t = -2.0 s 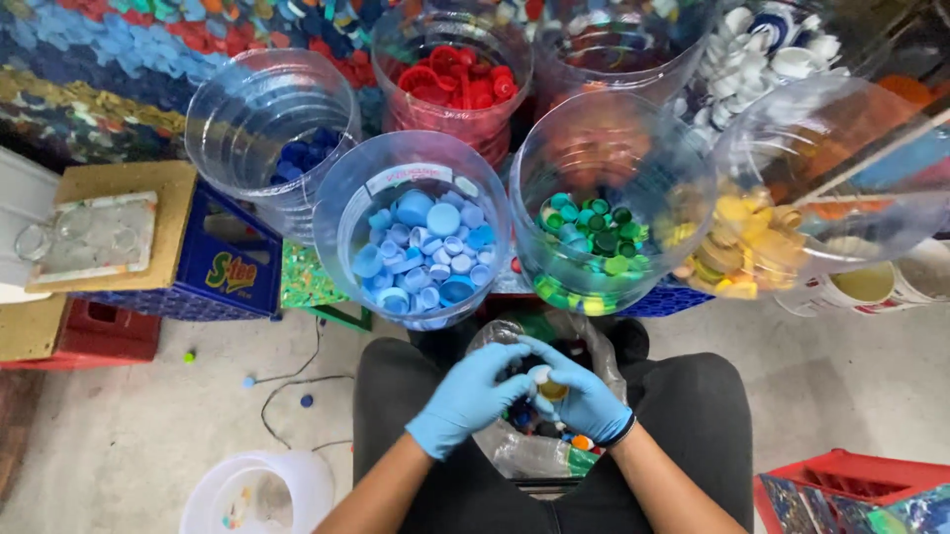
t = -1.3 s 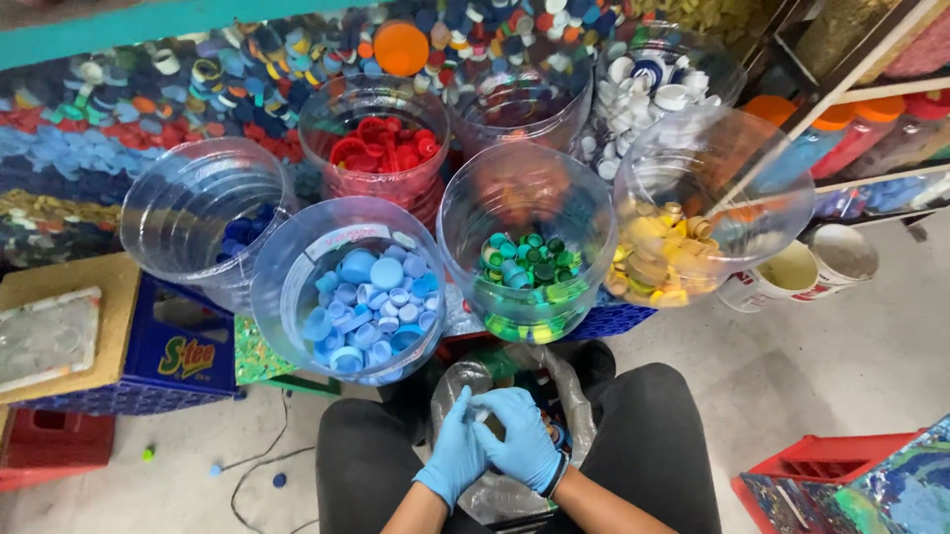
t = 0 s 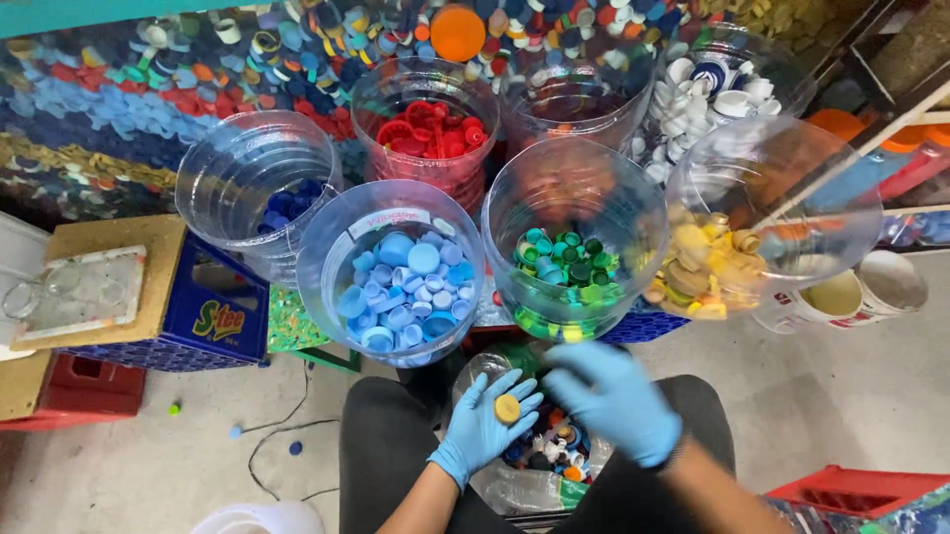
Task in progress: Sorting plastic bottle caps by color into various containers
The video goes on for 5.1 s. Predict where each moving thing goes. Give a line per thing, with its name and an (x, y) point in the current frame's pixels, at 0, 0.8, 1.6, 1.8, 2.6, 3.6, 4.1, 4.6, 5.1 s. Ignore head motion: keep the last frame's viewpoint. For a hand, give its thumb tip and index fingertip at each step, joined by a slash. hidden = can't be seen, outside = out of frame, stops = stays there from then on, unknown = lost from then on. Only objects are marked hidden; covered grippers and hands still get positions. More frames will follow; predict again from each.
gold bottle cap: (508, 408) (753, 279) hidden hidden hidden hidden hidden hidden hidden
left hand: (485, 374)/(520, 371) (465, 366)/(502, 367) (453, 371)/(484, 371) (455, 374)/(486, 375) (461, 374)/(495, 381) (541, 430)/(536, 403) (544, 412)/(539, 407) (526, 407)/(502, 389) (535, 394)/(530, 384)
right hand: (552, 378)/(547, 352) (714, 254)/(737, 236) (522, 421)/(517, 410) (518, 438)/(505, 398) (519, 433)/(512, 413) (536, 460)/(533, 441) (543, 465)/(533, 447) (551, 452)/(537, 427) (528, 428)/(518, 403)

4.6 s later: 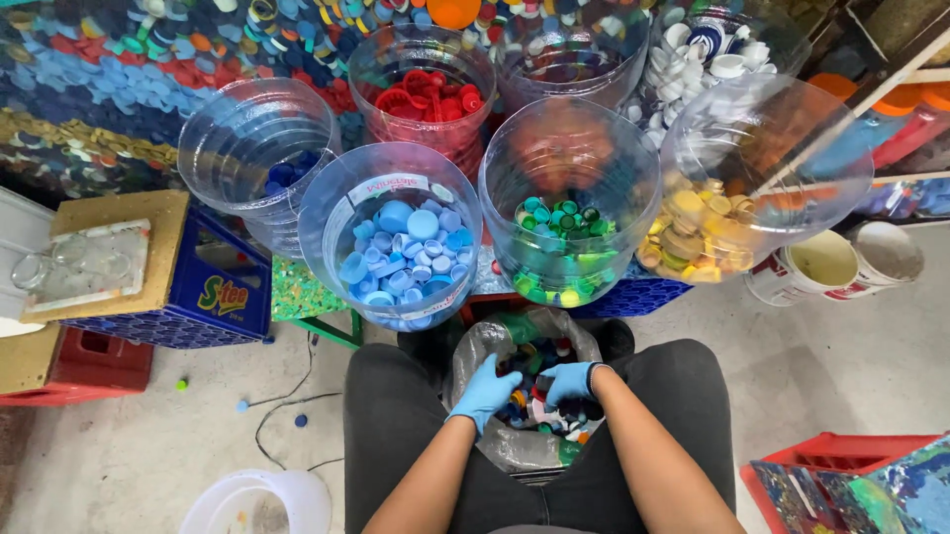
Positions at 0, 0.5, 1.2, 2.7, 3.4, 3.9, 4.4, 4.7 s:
red bottle cap: hidden hidden (517, 382) (509, 388) (504, 383) (500, 379) (518, 371) (528, 367)
purple bottle cap: hidden hidden hidden hidden hidden (514, 372) (509, 377) (534, 341)
black bottle cap: hidden (539, 361) (536, 366) (527, 365) (520, 381) (537, 369) (531, 376) (567, 337)
left hand: (523, 369)/(500, 354) (531, 353)/(526, 345) (519, 357)/(529, 345) (505, 346)/(514, 364) (497, 343)/(505, 346) (493, 342)/(516, 339) stops
right hand: (547, 411)/(534, 389) (524, 388)/(516, 366) (523, 398)/(513, 379) (509, 386)/(498, 367) (519, 397)/(488, 354) (520, 384)/(511, 351) (517, 389)/(509, 361) (536, 345)/(533, 320)

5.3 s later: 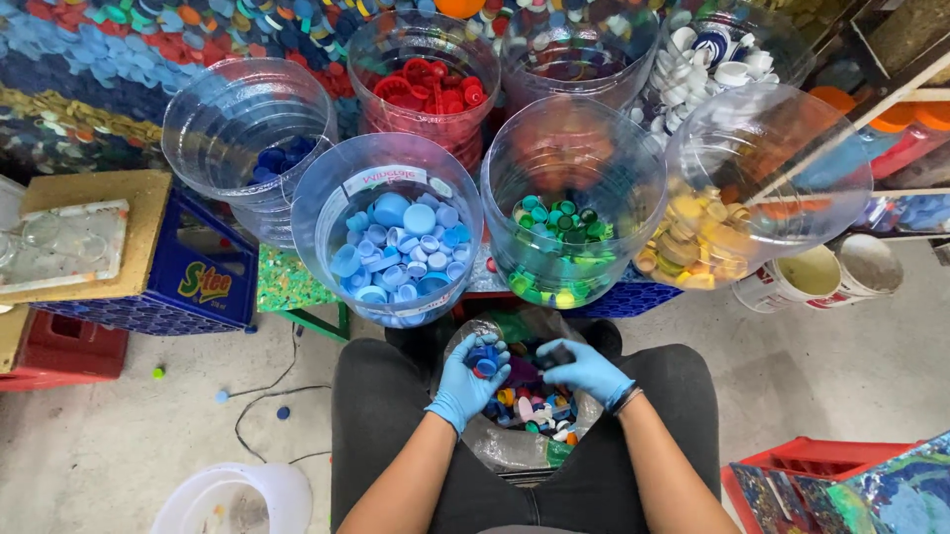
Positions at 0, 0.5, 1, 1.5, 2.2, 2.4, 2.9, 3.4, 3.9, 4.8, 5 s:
red bottle cap: (506, 374) (491, 381) (501, 391) (502, 399) (496, 387) (491, 380) (492, 380) (489, 377) (485, 369) (506, 361) (512, 347)
bunch of dark blue bottle caps: (484, 362) (505, 372) (513, 378) (517, 382) (506, 372) (498, 364) (499, 362) (492, 358) (484, 348) (489, 359) (489, 360)
light blue bottle cap: hidden hidden hidden (517, 402) (514, 388) (507, 379) (509, 373) (462, 274) hidden hidden hidden
left hand: (477, 335)/(494, 338) (493, 339)/(513, 346) (501, 340)/(526, 358) (503, 346)/(529, 368) (497, 347)/(514, 351) (489, 343)/(509, 343) (485, 342)/(506, 342) (484, 337)/(500, 339) (475, 330)/(495, 327) (482, 337)/(496, 336) (487, 339)/(500, 338)
right hand: (544, 377)/(539, 348) (503, 390)/(498, 350) (513, 387)/(502, 364) (515, 386)/(509, 368) (520, 363)/(512, 345) (508, 382)/(509, 369) (513, 375)/(510, 366) (469, 280)/(468, 265) (501, 306)/(497, 290) (505, 366)/(502, 346) (513, 353)/(510, 329)

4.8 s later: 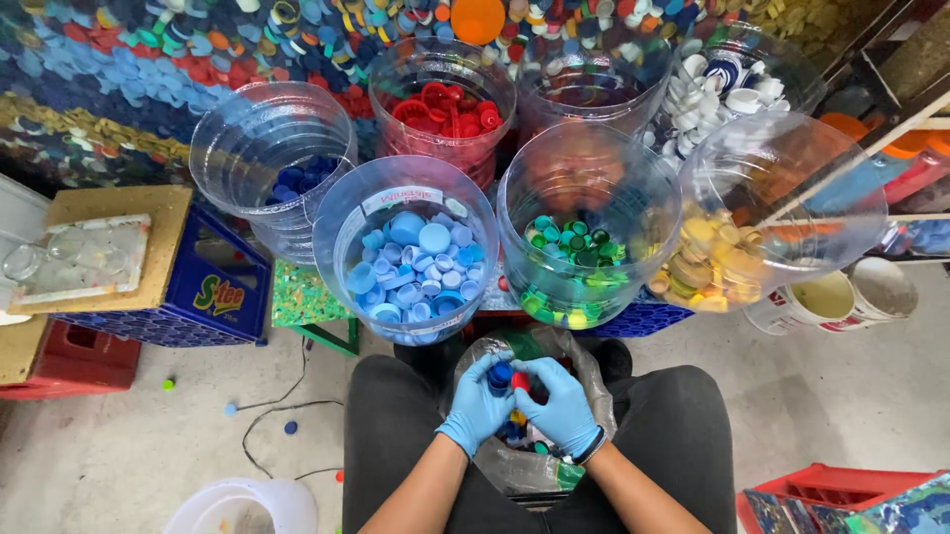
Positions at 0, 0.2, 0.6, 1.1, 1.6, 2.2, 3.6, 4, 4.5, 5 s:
red bottle cap: (520, 381) (525, 367) (511, 304) (465, 94) hidden hidden hidden hidden hidden hidden
bunch of dark blue bottle caps: (500, 378) (501, 379) (493, 373) (488, 362) (491, 358) (505, 386) hidden hidden hidden hidden
left hand: (494, 357)/(508, 356) (499, 359)/(512, 358) (494, 355)/(508, 351) (484, 342)/(499, 341) (481, 339)/(501, 337) (494, 359)/(518, 365) (131, 107)/(199, 112) (185, 110)/(259, 115) (508, 358)/(517, 363) (494, 375)/(498, 373)
right hand: (518, 386)/(515, 367) (526, 373)/(523, 350) (513, 305)/(512, 286) (463, 98)/(472, 76) (483, 248)/(475, 235) (536, 376)/(532, 371) (526, 391)/(524, 395) (533, 376)/(530, 379) (530, 375)/(534, 373) (495, 436)/(505, 385)

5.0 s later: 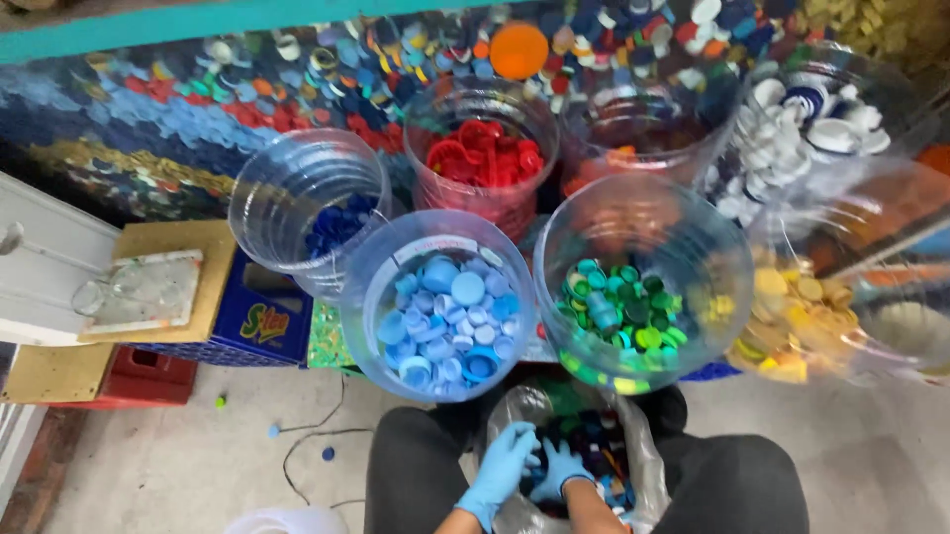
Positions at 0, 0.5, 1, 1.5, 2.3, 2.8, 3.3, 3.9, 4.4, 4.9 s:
orange bottle cap: hidden hidden hidden hidden (584, 476) (561, 481) (556, 466) (550, 462) (552, 465) (563, 462)
pale blue bottle cap: hidden hidden hidden hidden (561, 473) hidden hidden (566, 449) hidden hidden
left hand: (530, 435)/(535, 432) (528, 425)/(538, 428) (527, 427)/(539, 431) (525, 424)/(537, 430) (552, 424)/(572, 435) (541, 422)/(562, 447) (561, 432)/(568, 440) (546, 429)/(561, 431) (551, 426)/(571, 431) (549, 428)/(562, 433)
right hand: (531, 496)/(543, 436) (527, 498)/(539, 460) (539, 504)/(542, 473) (555, 465)/(549, 445) (575, 470)/(553, 440) (555, 469)/(541, 442) (573, 483)/(560, 435) (589, 498)/(585, 454) (553, 484)/(554, 451) (559, 466)/(558, 454)

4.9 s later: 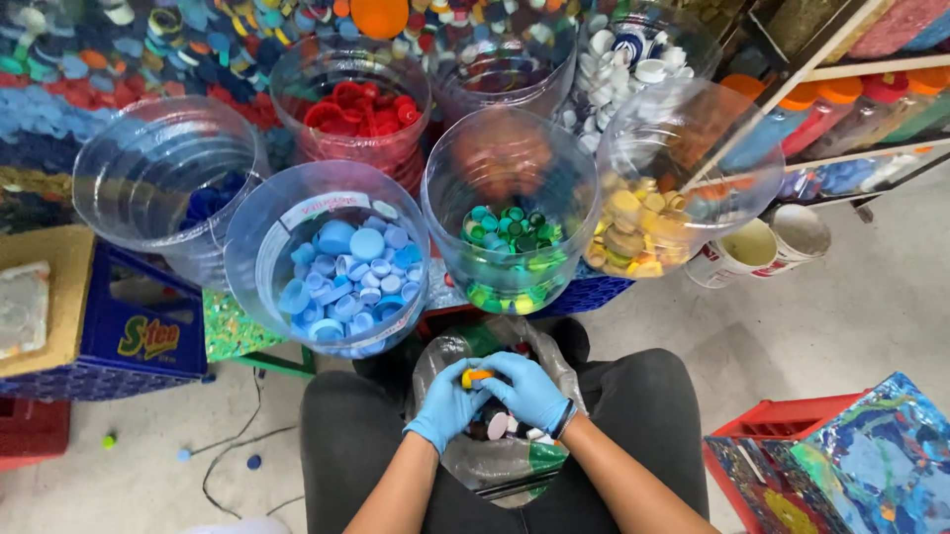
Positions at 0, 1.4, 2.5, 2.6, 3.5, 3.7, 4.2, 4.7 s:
yellow bottle cap: (468, 378) (465, 363) (565, 284) (633, 231) hidden hidden hidden hidden
pale blue bottle cap: hidden (481, 362) (477, 376) (477, 373) (453, 359) (447, 355) hidden hidden
left hand: (467, 358)/(480, 359) (464, 349)/(480, 345) (457, 349)/(487, 354) (460, 351)/(485, 353) (485, 373)/(485, 365) (452, 355)/(460, 339) (318, 248)/(314, 214) (471, 389)/(474, 375)
right hand: (477, 380)/(475, 370) (518, 206)/(502, 195) (562, 288)/(569, 277) (625, 234)/(639, 225) (519, 368)/(517, 352) (506, 377)/(503, 362) (512, 370)/(509, 363) (489, 398)/(490, 387)

